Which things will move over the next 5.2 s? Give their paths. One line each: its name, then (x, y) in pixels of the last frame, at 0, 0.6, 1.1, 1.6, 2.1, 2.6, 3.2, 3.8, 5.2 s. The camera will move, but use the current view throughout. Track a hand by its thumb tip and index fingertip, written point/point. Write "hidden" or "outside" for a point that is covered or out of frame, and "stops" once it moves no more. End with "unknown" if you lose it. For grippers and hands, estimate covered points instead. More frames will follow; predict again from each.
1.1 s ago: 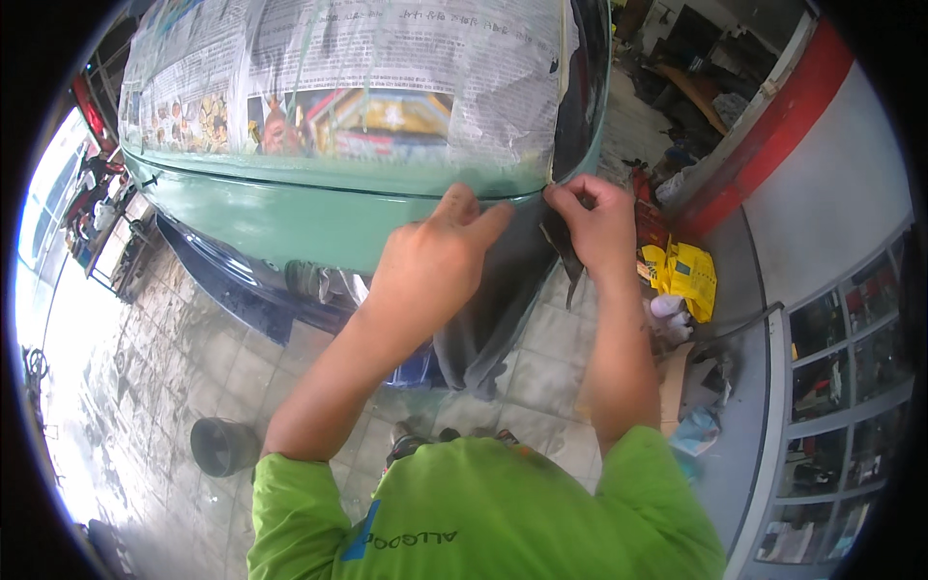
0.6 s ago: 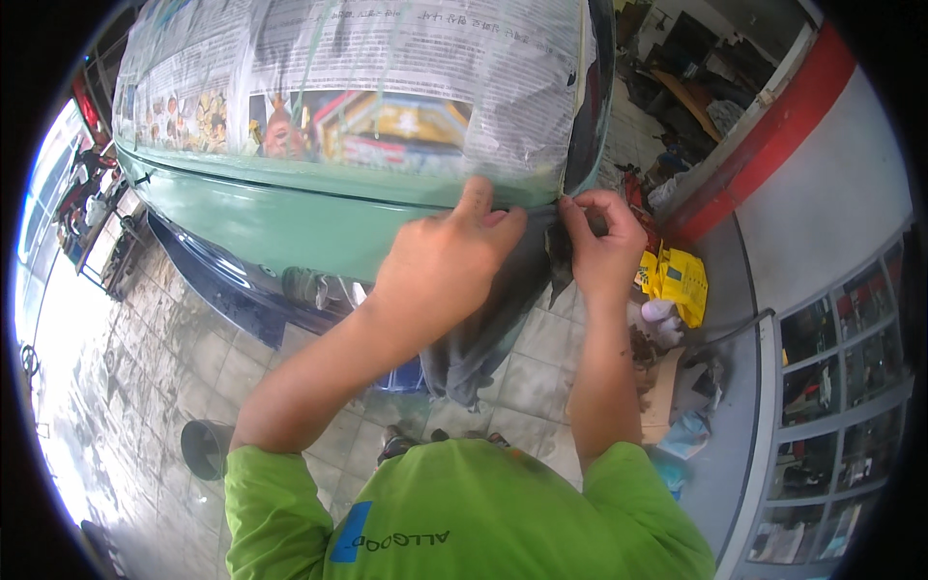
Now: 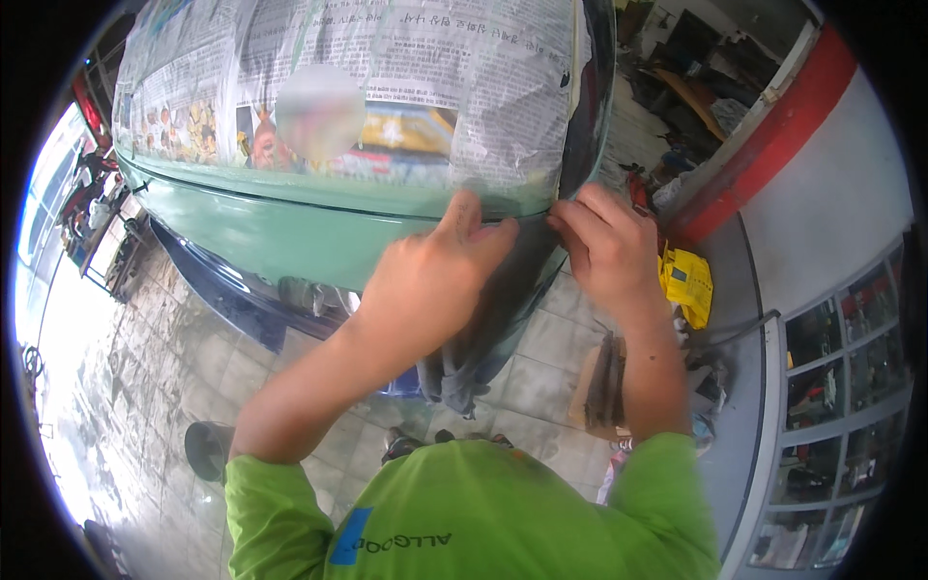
dark gray cloth: (496, 307) (487, 322) (503, 304) (476, 323) (376, 309) (170, 333) (345, 446) (349, 423) (309, 417)
left hand: (473, 258)/(500, 228) (478, 273)/(521, 238) (475, 262)/(501, 227) (467, 243)/(474, 226) (346, 225)/(339, 222) (153, 280)/(154, 263) (303, 438)/(299, 415) (209, 315)/(218, 317) (131, 168)/(148, 164)
right hand: (565, 221)/(563, 212) (560, 228)/(552, 215) (566, 229)/(549, 213) (531, 237)/(535, 218) (423, 258)/(413, 232) (175, 306)/(162, 270) (313, 450)/(304, 425) (346, 410)/(350, 400) (328, 427)/(321, 401)

